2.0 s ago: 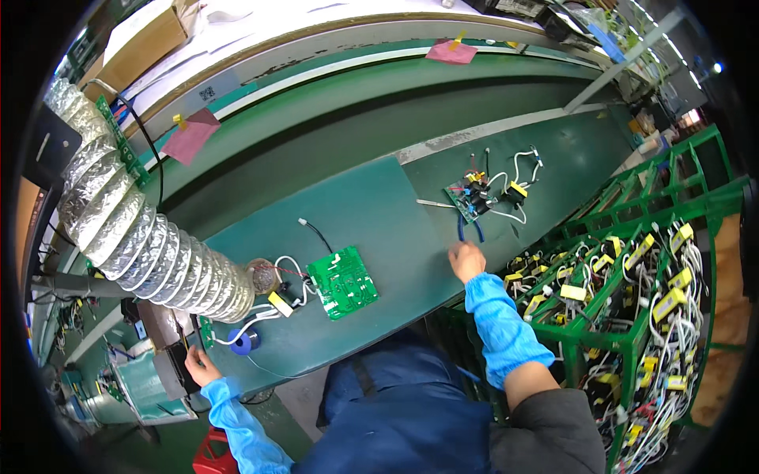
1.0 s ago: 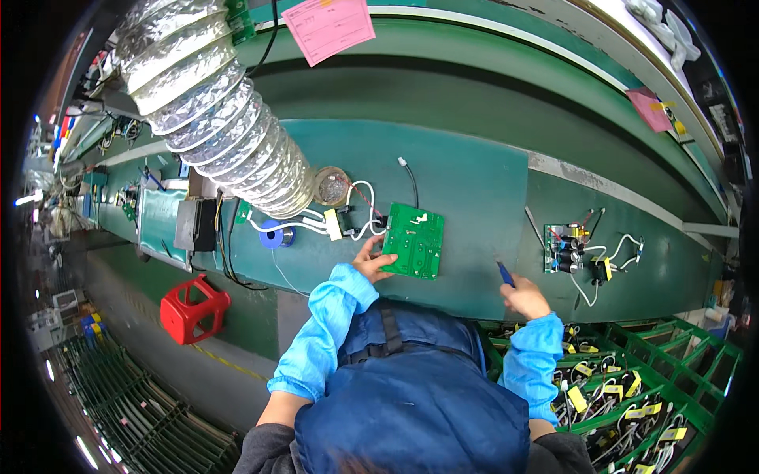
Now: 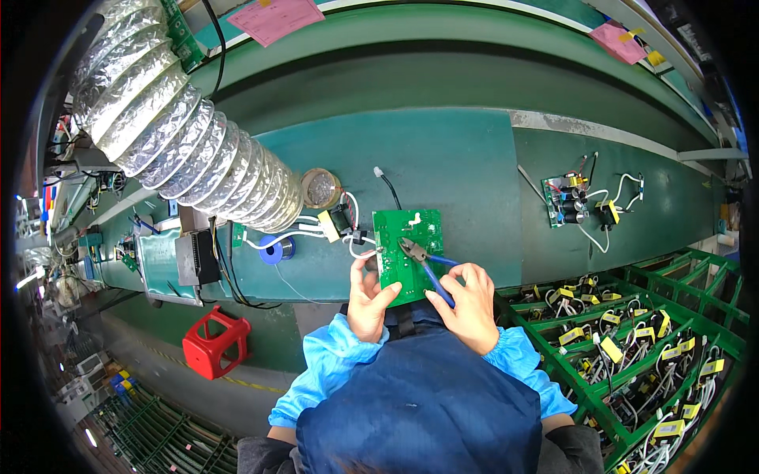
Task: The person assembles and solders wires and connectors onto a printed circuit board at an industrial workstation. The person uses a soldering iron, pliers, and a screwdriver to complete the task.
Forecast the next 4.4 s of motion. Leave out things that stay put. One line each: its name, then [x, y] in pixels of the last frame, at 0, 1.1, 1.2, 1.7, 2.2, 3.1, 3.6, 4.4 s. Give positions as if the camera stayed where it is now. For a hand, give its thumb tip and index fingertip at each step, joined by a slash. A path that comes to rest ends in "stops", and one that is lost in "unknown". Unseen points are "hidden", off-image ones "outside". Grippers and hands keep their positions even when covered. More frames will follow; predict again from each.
blue-handled cutting pliers: [429, 267] [431, 246] [433, 244] [443, 240] [451, 231] [416, 255] [418, 249] [524, 175]
green circuit board assembly with wired transformer: [406, 254] [407, 249] [409, 251] [416, 257] [417, 247] [411, 232] [409, 234] [415, 250]
left hand: [398, 289]/[373, 252] [392, 274]/[375, 246] [392, 273]/[377, 247] [395, 268]/[394, 246] [405, 270]/[387, 244] [413, 267]/[385, 241] [407, 265]/[382, 240] [394, 277]/[390, 246]
right hand: [433, 295]/[444, 287] [451, 247]/[453, 231] [453, 244]/[452, 230] [462, 236]/[458, 221] [455, 250]/[451, 209] [430, 283]/[419, 239] [436, 268]/[435, 239] [518, 196]/[536, 168]

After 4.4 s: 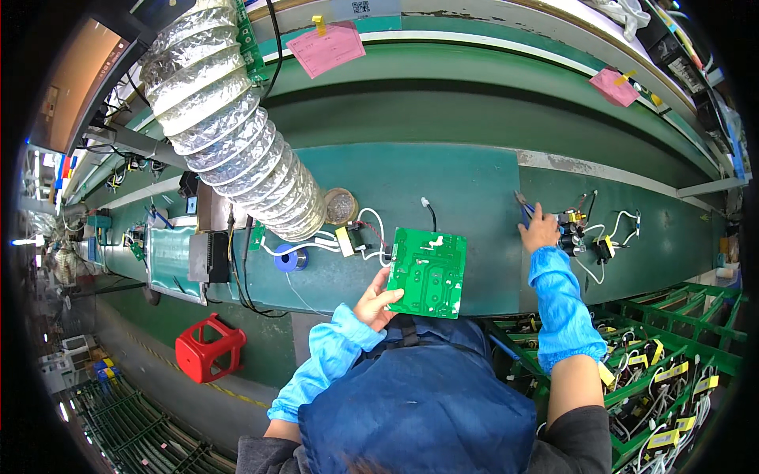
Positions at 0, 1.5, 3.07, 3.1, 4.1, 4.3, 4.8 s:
green circuit board assembly with wired transformer: [422, 271] [430, 294] [389, 278] [390, 278] [387, 296] [380, 299] [384, 268]
left hand: [401, 293]/[400, 266] [283, 261]/[286, 265] [317, 329]/[316, 307] [318, 330]/[317, 308] [264, 331]/[264, 303] [250, 329]/[252, 304] [336, 312]/[328, 290]
right hand: [519, 230]/[537, 205] [443, 330]/[424, 317] [473, 276]/[478, 245] [473, 277]/[478, 245] [449, 288]/[416, 283] [454, 287]/[420, 281] [428, 278]/[438, 247]

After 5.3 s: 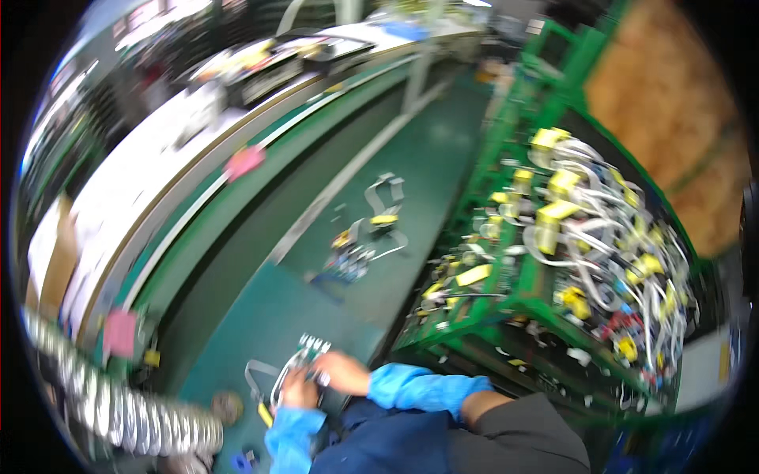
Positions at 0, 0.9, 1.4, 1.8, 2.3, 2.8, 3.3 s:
green circuit board assembly with wired transformer: [294, 373] [431, 374] [709, 380] [670, 364] [677, 354] stops
left hand: [309, 383]/[305, 370] [350, 437]/[352, 423] [703, 355]/[718, 339] [671, 331]/[672, 324] [725, 273]/[728, 258] unknown
right hand: [325, 375]/[317, 368] [446, 430]/[442, 415] [698, 391]/[709, 376] [667, 375]/[675, 361] [675, 372]/[689, 360] [668, 396]/[672, 389] [666, 397]/[665, 389]

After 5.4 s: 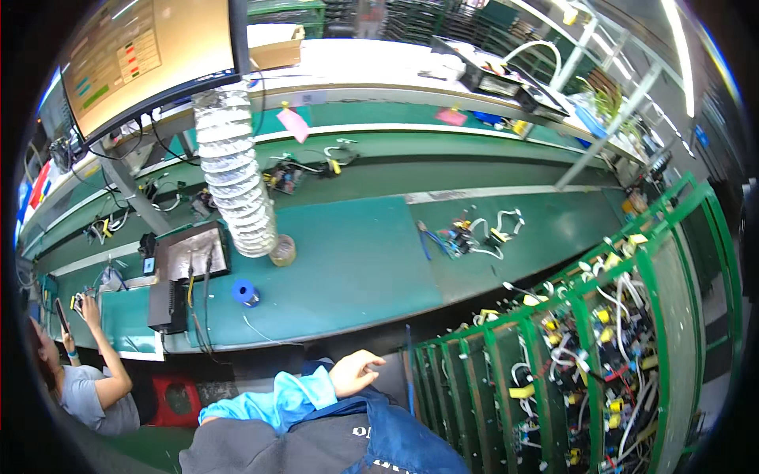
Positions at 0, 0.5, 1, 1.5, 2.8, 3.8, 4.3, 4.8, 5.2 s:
green circuit board assembly with wired transformer: [320, 168] [320, 168] [325, 170] [385, 150] [366, 242] [356, 294] [347, 286] [344, 293] [345, 286]
left hand: [375, 375]/[382, 362] [293, 324]/[295, 314] [294, 367]/[287, 359] [316, 288]/[315, 275] [336, 239]/[339, 232] [325, 306]/[323, 303] [322, 324]/[323, 311] [275, 330]/[272, 341] [271, 315]/[273, 312]
right hand: outside [338, 180]/[335, 180] [354, 147]/[349, 147] [384, 144]/[369, 151] [403, 283]/[410, 272] [419, 287]/[415, 271] [411, 294]/[414, 280] stops

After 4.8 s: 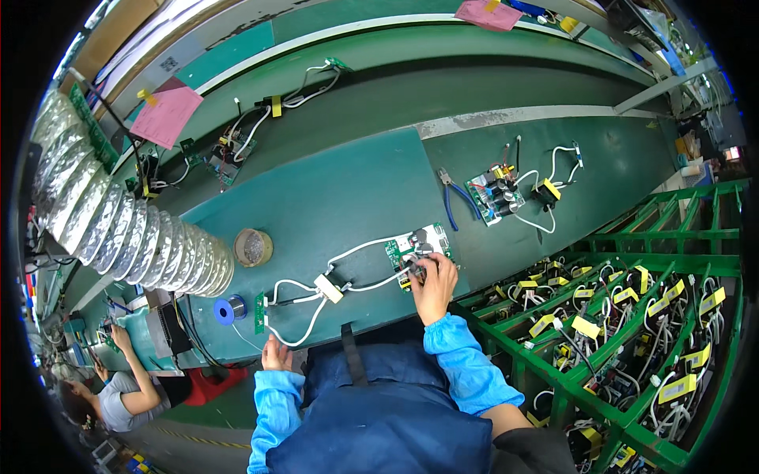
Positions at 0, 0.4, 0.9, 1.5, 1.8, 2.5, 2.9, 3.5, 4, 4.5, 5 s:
green circuit board assembly with wired transformer: [332, 287] [331, 288] [338, 282] [349, 280] [344, 281] [350, 280] [352, 281] [348, 287] [333, 294] [333, 299] [339, 301]
left hand: [268, 336]/[270, 338] [256, 330]/[258, 322] [284, 331]/[277, 319] [279, 353]/[269, 325] [300, 363]/[289, 331] [376, 341]/[347, 297] [373, 343]/[352, 307] [370, 339]/[347, 306] [315, 335]/[304, 307] [297, 331]/[300, 307] [291, 322]/[291, 299]
right hand: [414, 277]/[422, 263] [414, 282]/[420, 264] [435, 264]/[423, 235] [447, 250]/[439, 226] [447, 254]/[435, 230] [374, 278]/[360, 267] [386, 275]/[369, 266] [372, 275]/[362, 271] [328, 275]/[336, 282] [322, 276]/[335, 289] [344, 266]/[345, 267]

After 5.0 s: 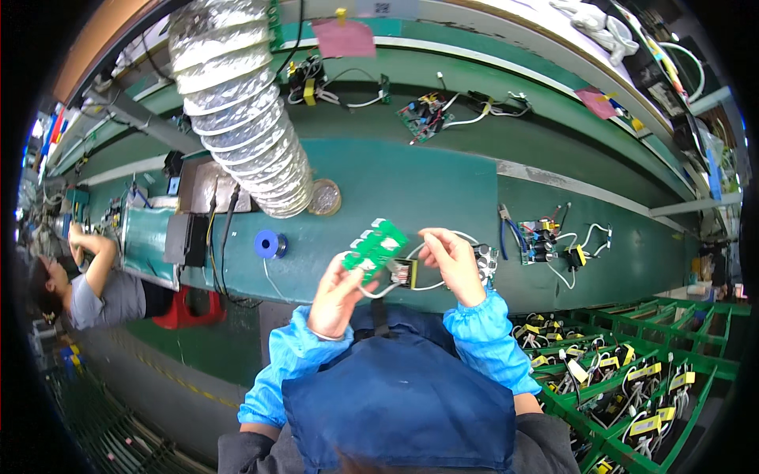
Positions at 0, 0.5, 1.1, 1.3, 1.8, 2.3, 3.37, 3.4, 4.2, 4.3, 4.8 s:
green circuit board assembly with wired transformer: [406, 270] [404, 233] [409, 162] [403, 165] [403, 162] [400, 154] stops
green circuit board assembly with wired transformer: [483, 107] [483, 107] [483, 107] [483, 107] [520, 86] [475, 199] [377, 248] [375, 247] [383, 256] [386, 256] [389, 261]
left hand: [359, 271]/[362, 253] [343, 207]/[344, 193] [341, 139]/[336, 139] [321, 164]/[309, 174] [388, 162]/[379, 155] [358, 171]/[398, 188] [326, 266]/[319, 260] [325, 264]/[317, 257] [300, 279]/[294, 271] [289, 276]/[291, 280] [317, 277]/[313, 263]
right hand: [424, 243]/[419, 245] [465, 268]/[473, 249] [480, 189]/[483, 183] [507, 131]/[508, 135] [538, 77]/[535, 80] [558, 217]/[508, 202] [469, 227]/[463, 217] [476, 222]/[470, 210] [467, 276]/[482, 248] [468, 280]/[482, 251] [479, 280]/[485, 249]

